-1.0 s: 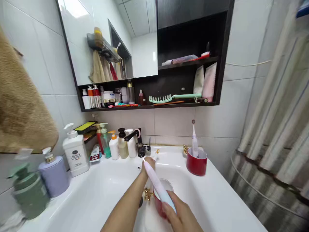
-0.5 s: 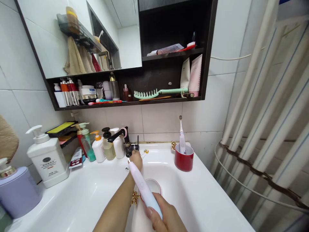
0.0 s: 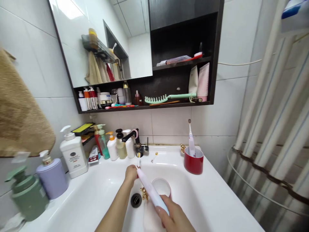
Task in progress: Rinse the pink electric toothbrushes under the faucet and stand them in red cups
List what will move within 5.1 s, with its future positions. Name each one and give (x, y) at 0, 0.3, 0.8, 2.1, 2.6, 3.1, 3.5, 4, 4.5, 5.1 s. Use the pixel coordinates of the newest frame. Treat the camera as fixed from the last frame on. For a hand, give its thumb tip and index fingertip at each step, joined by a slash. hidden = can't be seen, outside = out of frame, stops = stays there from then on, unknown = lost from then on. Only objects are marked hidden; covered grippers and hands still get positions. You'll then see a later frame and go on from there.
pink-and-blue electric toothbrush: (152, 192) (149, 196) (149, 196) (149, 199) (149, 197) (149, 197) (150, 198) (150, 196) stops
toothbrush head with pale yellow bristles: hidden (128, 163) (128, 162) (130, 160) (129, 158) (130, 158) (131, 159) (132, 160) (134, 160) (131, 160)
right hand: (156, 206)/(154, 206) (154, 209)/(154, 217) (152, 206)/(152, 211) (151, 207)/(149, 212) (151, 208)/(150, 207) (151, 208)/(150, 209) (151, 207)/(151, 210) (152, 208)/(151, 211) (152, 204)/(150, 208) (153, 208)/(151, 200)

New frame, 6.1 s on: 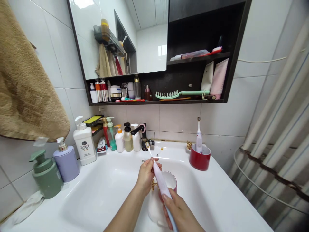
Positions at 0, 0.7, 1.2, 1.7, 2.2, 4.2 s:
pink-and-blue electric toothbrush: (163, 188) (167, 170) (172, 147) (182, 138) stops
pink patterned electric toothbrush: (199, 142) (199, 142) (199, 142) (199, 142) (199, 142) (163, 172)
red cup with gold bear handle: (169, 182) (170, 198) (179, 164) (183, 151) (179, 151) (179, 151)
red cup with gold bear handle: (200, 157) (200, 157) (200, 157) (200, 157) (200, 157) (167, 193)
toothbrush head with pale yellow bristles: (149, 150) (165, 145) (166, 127) (182, 121) stops
toothbrush head with dark bristles: (198, 123) (198, 123) (198, 123) (198, 123) (198, 123) (163, 155)
left hand: (154, 159)/(157, 161) (165, 196)/(170, 198) (175, 162)/(177, 164) (180, 151)/(182, 152) (182, 149)/(166, 130) (165, 174)/(166, 172)
right hand: (163, 190)/(158, 194) (166, 172)/(164, 172) (183, 156)/(183, 151) (186, 154)/(187, 147) (187, 152)/(197, 135) (169, 196)/(169, 197)

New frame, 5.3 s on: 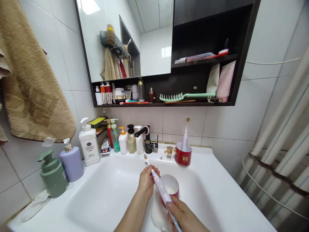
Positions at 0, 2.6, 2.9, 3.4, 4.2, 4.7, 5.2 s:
pink-and-blue electric toothbrush: (185, 142) (185, 142) (185, 142) (185, 142) (195, 138) (183, 133) (194, 135)
pink patterned electric toothbrush: (163, 193) (165, 189) (164, 190) (173, 181) (183, 175) (187, 172) (193, 171)
red cup with gold bear handle: (183, 155) (183, 155) (183, 155) (187, 155) (189, 153) (189, 152) (196, 153)
toothbrush head with pale yellow bristles: (187, 123) (187, 123) (187, 123) (187, 123) (205, 126) (181, 120) (194, 121)
toothbrush head with dark bristles: (147, 160) (158, 156) hidden hidden hidden hidden (159, 153)
left hand: (153, 165)/(153, 167) (157, 159)/(155, 160) (161, 155)/(160, 155) (186, 149)/(184, 148) (192, 142)/(191, 136) (189, 134)/(184, 135) (199, 139)/(193, 138)
right hand: (166, 199)/(163, 205) (168, 199)/(165, 196) (168, 200)/(164, 196) (181, 187)/(171, 181) (191, 180)/(181, 173) (198, 178)/(184, 171) (202, 175)/(190, 169)

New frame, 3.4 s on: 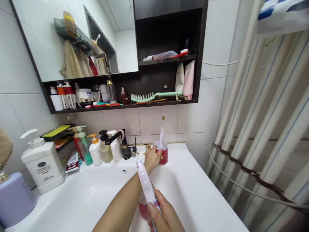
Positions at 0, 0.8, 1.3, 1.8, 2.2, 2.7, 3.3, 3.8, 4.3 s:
pink-and-blue electric toothbrush: (161, 140) (169, 137) (159, 133) (168, 133) (172, 136) stops
pink patterned electric toothbrush: (147, 189) (158, 179) (162, 175) (169, 171) (166, 173) (163, 180) (159, 179) (135, 207) hidden
red cup with gold bear handle: (163, 155) (165, 152) (165, 151) (171, 151) (171, 152) (169, 151) stops
toothbrush head with pale yellow bristles: (163, 122) (177, 123) (156, 120) (167, 120) (174, 121) stops
toothbrush head with orange-yellow bristles: (138, 155) (138, 155) (138, 155) (138, 155) (138, 155) (138, 155) (138, 155) (115, 168) (114, 171)
left hand: (161, 150)/(160, 148) (167, 141)/(166, 135) (164, 133)/(160, 134) (173, 137)/(169, 136) (173, 141)/(168, 137) (138, 161)/(137, 160) (141, 160)/(142, 160) (121, 172)/(120, 176) (120, 172)/(119, 178)
right hand: (150, 200)/(144, 190) (159, 189)/(153, 180) (165, 186)/(156, 176) (170, 180)/(162, 173) (167, 183)/(160, 175) (161, 183)/(157, 180) (158, 185)/(155, 181) (137, 218)/(135, 218) unknown

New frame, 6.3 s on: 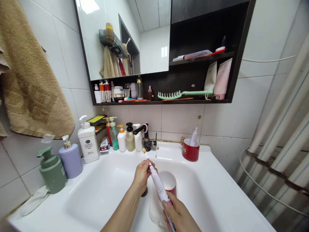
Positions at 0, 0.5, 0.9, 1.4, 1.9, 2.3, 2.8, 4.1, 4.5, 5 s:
pink-and-blue electric toothbrush: (194, 138) (194, 138) (194, 138) (194, 138) (194, 138) (194, 138) (192, 138) (188, 135) stops
pink patterned electric toothbrush: (160, 191) (160, 191) (168, 172) (165, 170) (195, 160) (223, 149) (210, 141) (206, 141) stops
red cup with gold bear handle: (191, 150) (191, 150) (191, 150) (191, 150) (191, 150) (191, 150) (191, 151) (186, 153) (186, 153) (181, 149)
red cup with gold bear handle: (168, 184) (168, 184) (168, 184) (169, 196) (198, 187) (223, 172) (206, 157) (204, 154) stops
toothbrush head with pale yellow bristles: (198, 121) (198, 121) (198, 121) (198, 121) (198, 121) (198, 121) (198, 121) (191, 120) stops
toothbrush head with orange-yellow bristles: (146, 154) (147, 154) (163, 133) (163, 145) (198, 136) (230, 129) (217, 124) (214, 124) stops
left hand: (150, 159)/(152, 164) (152, 159)/(153, 166) (156, 164)/(158, 167) (165, 198)/(173, 194) (193, 188)/(200, 188) (219, 166)/(222, 166) (189, 147)/(190, 149) (179, 142)/(175, 133) (161, 145)/(173, 167) (175, 188)/(174, 196)
right hand: (160, 198)/(158, 192) (161, 197)/(156, 195) (166, 169)/(164, 174) (163, 171)/(163, 172) (192, 163)/(189, 164) (217, 152)/(216, 150) (207, 144)/(207, 143) (194, 142)/(190, 136) (191, 145)/(192, 167) (184, 148)/(185, 147)

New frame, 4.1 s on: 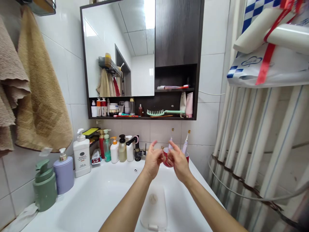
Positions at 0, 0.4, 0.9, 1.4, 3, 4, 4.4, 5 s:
pink-and-blue electric toothbrush: (170, 143) (170, 143) (170, 143) (164, 153) (172, 172) (151, 181) (150, 182) (152, 184)
red cup with gold bear handle: (167, 158) (167, 158) (166, 156) (163, 166) (160, 186) stops
toothbrush head with pale yellow bristles: (172, 132) (172, 132) (172, 132) (169, 137) (160, 149) (141, 159) stops
left hand: (161, 148)/(159, 143) (150, 152)/(158, 168) (161, 188)/(160, 196) (150, 179)/(151, 181) unknown
right hand: (171, 148)/(169, 144) (170, 151)/(171, 166) (168, 155)/(169, 154) (164, 164)/(164, 165) (161, 186)/(161, 176) (154, 193)/(153, 195) (152, 189)/(151, 196) (153, 192)/(151, 198)

